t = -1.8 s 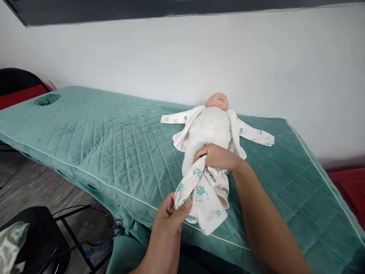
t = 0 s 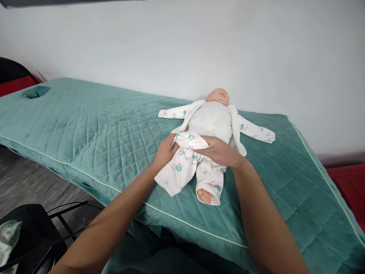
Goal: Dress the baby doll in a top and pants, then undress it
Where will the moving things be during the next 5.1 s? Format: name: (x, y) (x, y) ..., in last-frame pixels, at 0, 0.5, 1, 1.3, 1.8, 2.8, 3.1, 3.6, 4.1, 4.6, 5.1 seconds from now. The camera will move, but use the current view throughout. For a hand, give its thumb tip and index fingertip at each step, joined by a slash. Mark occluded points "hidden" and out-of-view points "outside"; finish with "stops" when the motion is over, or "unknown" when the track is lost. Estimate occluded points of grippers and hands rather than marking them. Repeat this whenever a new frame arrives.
left hand: (180, 141)/(182, 139) (181, 141)/(180, 137) (177, 149)/(172, 156) (179, 163)/(172, 176) (178, 165)/(170, 173) (181, 172)/(178, 172) (179, 175)/(178, 171) (176, 158)/(176, 155) (180, 168)/(179, 163) (175, 179)/(176, 166) (177, 175)/(179, 163)
right hand: (193, 149)/(186, 142) (199, 140)/(200, 142) (193, 146)/(195, 146) (193, 159)/(186, 147) (195, 157)/(188, 149) (195, 152)/(188, 148) (194, 153)/(188, 149) (196, 148)/(191, 144) (201, 144)/(202, 147) (199, 147)/(204, 149) (196, 148)/(196, 142)

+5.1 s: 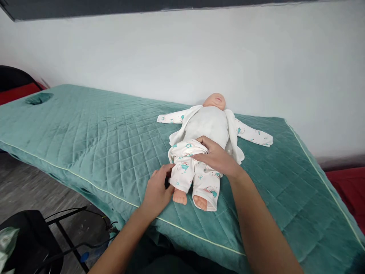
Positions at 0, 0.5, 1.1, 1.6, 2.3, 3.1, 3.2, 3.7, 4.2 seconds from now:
white printed baby pants: (194, 169) (194, 169) (194, 171) (194, 171) (194, 171) (194, 171) (194, 171) (192, 178) (193, 168)
left hand: (174, 180)/(177, 168) (173, 177)/(176, 168) (168, 131)/(169, 130) (181, 116)/(180, 120) (166, 124)/(165, 123) (188, 130)/(183, 138) (189, 131)/(185, 137) (180, 159)/(184, 161) (187, 136)/(183, 138)
right hand: (191, 153)/(192, 146) (192, 154)/(191, 144) (246, 131)/(249, 131) (232, 134)/(237, 136) (250, 145)/(256, 143) (228, 138)/(229, 151) (228, 136)/(228, 146) (196, 157)/(202, 161) (209, 154)/(214, 158)

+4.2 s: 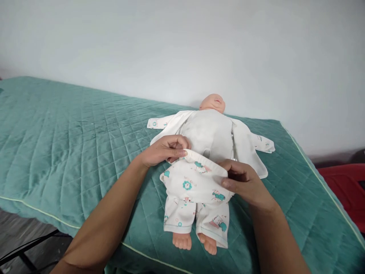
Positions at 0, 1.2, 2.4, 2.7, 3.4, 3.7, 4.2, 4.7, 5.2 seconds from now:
white printed baby pants: (197, 193) (199, 181) (199, 182) (200, 183) (205, 180) (204, 181) (205, 180) (203, 183) (202, 176)
left hand: (188, 152)/(182, 153) (183, 147)/(182, 144) (182, 144)/(185, 142) (184, 147)/(189, 143) (187, 145)/(194, 144) (185, 144)/(189, 144) (183, 138)/(186, 134) (202, 144)/(196, 141) (196, 123)/(189, 125)
right hand: (219, 179)/(222, 180) (227, 143)/(229, 147) (224, 153)/(227, 150) (221, 154)/(227, 147) (223, 156)/(226, 150) (226, 152)/(232, 153) (232, 149)/(237, 145) (222, 152)/(229, 147) (220, 132)/(225, 137)

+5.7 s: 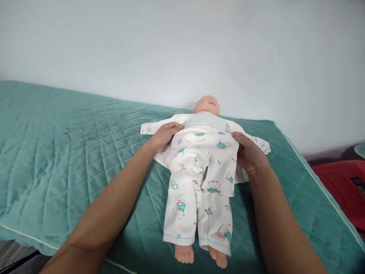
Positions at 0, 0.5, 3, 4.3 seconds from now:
left hand: (185, 126)/(182, 131) (184, 129)/(176, 132) (185, 138)/(188, 136) (193, 139)/(195, 131)
right hand: (232, 134)/(236, 140) (229, 143)/(229, 144) (219, 151)/(219, 144) (218, 146)/(215, 136)

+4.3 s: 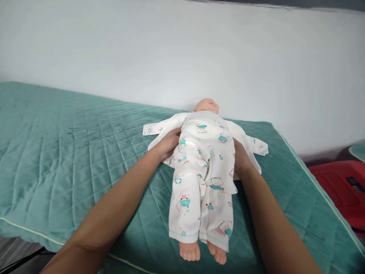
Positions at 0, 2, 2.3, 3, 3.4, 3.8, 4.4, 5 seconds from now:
right hand: (217, 145)/(214, 136) (221, 144)/(221, 142) (221, 141)/(222, 138) (225, 133)/(224, 132) (220, 133)/(221, 129) (216, 134)/(215, 131) (213, 126)/(218, 133) (215, 122)/(217, 127)

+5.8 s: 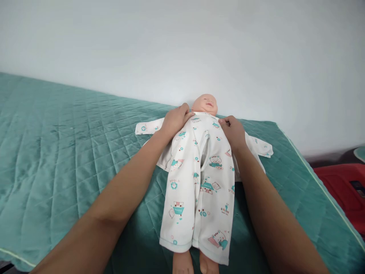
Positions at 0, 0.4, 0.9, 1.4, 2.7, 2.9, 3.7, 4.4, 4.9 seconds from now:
white printed baby pants: (201, 179) (201, 177) (200, 171) (197, 178) (201, 175) (204, 184) (201, 188) (198, 187) (199, 178)
left hand: (192, 113)/(187, 115) (192, 115)/(191, 115) (173, 143)/(181, 134) (166, 236)/(173, 226) (197, 248)/(206, 241) (205, 265)/(213, 265) (160, 270)/(174, 257) (147, 221)/(155, 210) (182, 179)/(186, 171)
right hand: (220, 120)/(222, 124) (220, 122)/(214, 121) (228, 156)/(226, 142) (198, 251)/(191, 241) (220, 254)/(219, 249) outside outside (251, 253)/(256, 225) (225, 185)/(216, 177)

